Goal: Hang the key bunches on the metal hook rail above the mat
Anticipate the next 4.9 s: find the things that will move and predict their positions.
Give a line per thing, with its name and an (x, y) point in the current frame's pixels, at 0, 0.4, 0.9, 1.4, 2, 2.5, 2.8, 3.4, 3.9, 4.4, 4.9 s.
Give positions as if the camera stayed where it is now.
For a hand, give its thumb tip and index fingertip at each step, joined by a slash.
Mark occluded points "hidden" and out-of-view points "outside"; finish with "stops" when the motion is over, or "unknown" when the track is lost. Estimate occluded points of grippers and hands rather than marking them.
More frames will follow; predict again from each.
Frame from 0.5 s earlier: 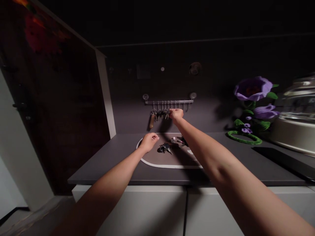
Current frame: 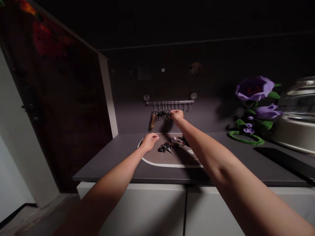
key bunch with pink loop: (177, 140) (177, 140) (177, 140) (177, 140) (177, 140) (175, 142) (174, 141) (172, 136) (169, 135) stops
left hand: (158, 138)/(159, 139) (159, 139)/(159, 139) (161, 139)/(161, 139) (168, 136)/(168, 136) (174, 141)/(171, 142) (173, 141)/(171, 142) (172, 139)/(170, 141) (171, 135)/(169, 136) (165, 127)/(164, 128) stops
right hand: (169, 111)/(169, 111) (168, 113)/(169, 113) (169, 118)/(170, 118) (172, 131)/(172, 130) (176, 135)/(173, 135) (176, 136)/(173, 135) (176, 135)/(174, 134) (176, 134)/(173, 133) (176, 131)/(173, 130) (170, 130)/(170, 129) (173, 128)/(171, 129)

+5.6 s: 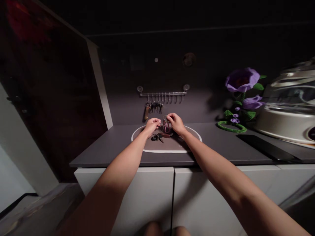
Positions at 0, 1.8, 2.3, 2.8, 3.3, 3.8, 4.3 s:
key bunch with pink loop: (166, 126) (166, 108) stops
black keys with brown strap: (157, 138) (157, 138) (157, 138) (157, 138) (157, 138) (156, 135) (154, 131)
left hand: (162, 120)/(161, 121) (159, 122)/(159, 125) (157, 121)/(158, 122) (159, 123)/(159, 123) (157, 132)/(156, 132) (157, 133)/(155, 134) (155, 124)/(152, 126)
right hand: (168, 116)/(167, 118) (168, 99)/(166, 101) (167, 102)/(167, 103) (166, 109)/(166, 106) (161, 126)/(160, 127) (160, 129)/(159, 130) (159, 127)/(157, 128)

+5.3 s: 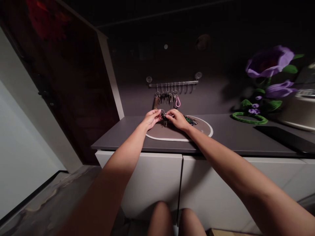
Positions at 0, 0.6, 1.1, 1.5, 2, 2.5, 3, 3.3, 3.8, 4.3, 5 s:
black keys with brown strap: (164, 118) (167, 116) (172, 108) (176, 102) (178, 98) (179, 99) (180, 100) stops
left hand: (162, 110)/(160, 111) (165, 113)/(164, 114) (168, 115)/(166, 116) (169, 118)/(168, 119) (169, 118)/(168, 119) (169, 119)/(168, 119) (170, 118)/(168, 119) (170, 119)/(168, 120) (171, 123)/(170, 122) (185, 126)/(182, 125) (178, 119)/(177, 123)
right hand: (166, 116)/(166, 116) (170, 109)/(170, 111) (175, 102)/(176, 105) (178, 91)/(179, 95) (180, 88)/(180, 92) unknown

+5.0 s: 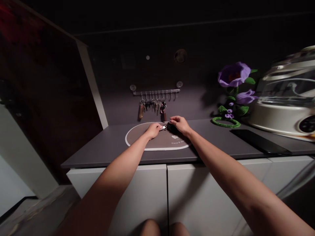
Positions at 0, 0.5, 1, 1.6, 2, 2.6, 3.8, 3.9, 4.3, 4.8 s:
key bunch with large ring: (164, 128) (161, 124) (163, 124) (162, 123) (162, 125) (168, 118) (166, 101) (167, 101) (166, 105) (166, 105)
left hand: (162, 126)/(162, 130) (159, 121)/(159, 123) (156, 117)/(156, 119) (152, 115)/(153, 113) (153, 114)/(154, 114) (161, 120)/(161, 122) (161, 124)/(163, 125) stops
right hand: (171, 121)/(169, 119) (169, 122)/(167, 121) (168, 123)/(166, 121) (164, 123)/(164, 125) (164, 122)/(164, 124) (170, 113)/(170, 115) (170, 95)/(170, 98) (170, 96)/(170, 98) (170, 98)/(170, 100) unknown

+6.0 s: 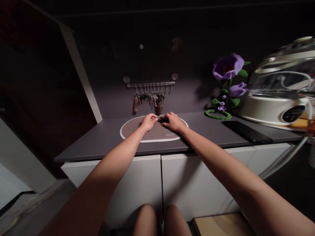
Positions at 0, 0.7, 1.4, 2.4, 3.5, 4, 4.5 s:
green-black car fob key bunch: (163, 120) (162, 118) (163, 114) (159, 115) (159, 119) (167, 110) (168, 98)
left hand: (157, 119)/(158, 118) (157, 119)/(158, 117) (155, 114)/(158, 112) (151, 107)/(153, 109) (158, 108)/(158, 109) (154, 111)/(156, 113) (153, 113)/(155, 116)
right hand: (162, 124)/(164, 119) (163, 115)/(162, 115) (166, 106)/(165, 112) (164, 108)/(164, 110) (161, 111)/(160, 111) (168, 98)/(169, 101) (168, 86)/(169, 91)

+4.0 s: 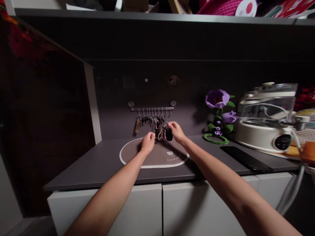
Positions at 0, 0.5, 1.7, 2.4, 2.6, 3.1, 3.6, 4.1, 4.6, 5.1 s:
green-black car fob key bunch: (166, 133) (167, 122) stops
small key on ring: hidden (163, 139) (163, 139) (163, 139) (163, 139) (159, 140) (157, 142) (156, 142) (156, 141) (158, 139)
left hand: (154, 134)/(155, 136) (153, 136)/(155, 139) (153, 137)/(156, 139) (155, 139)/(156, 139) (155, 140)/(156, 139) (154, 141)/(155, 140) (154, 141)/(155, 140) (153, 141)/(155, 139) (156, 139)/(157, 140) (156, 136)/(156, 137)
right hand: (168, 123)/(168, 125) (167, 111)/(168, 116) (169, 117)/(168, 117) (164, 137)/(164, 138) (163, 140)/(163, 140) (162, 141)/(160, 140) (159, 143)/(158, 142) (157, 143)/(157, 143) (158, 138)/(159, 139) (157, 136)/(159, 137)

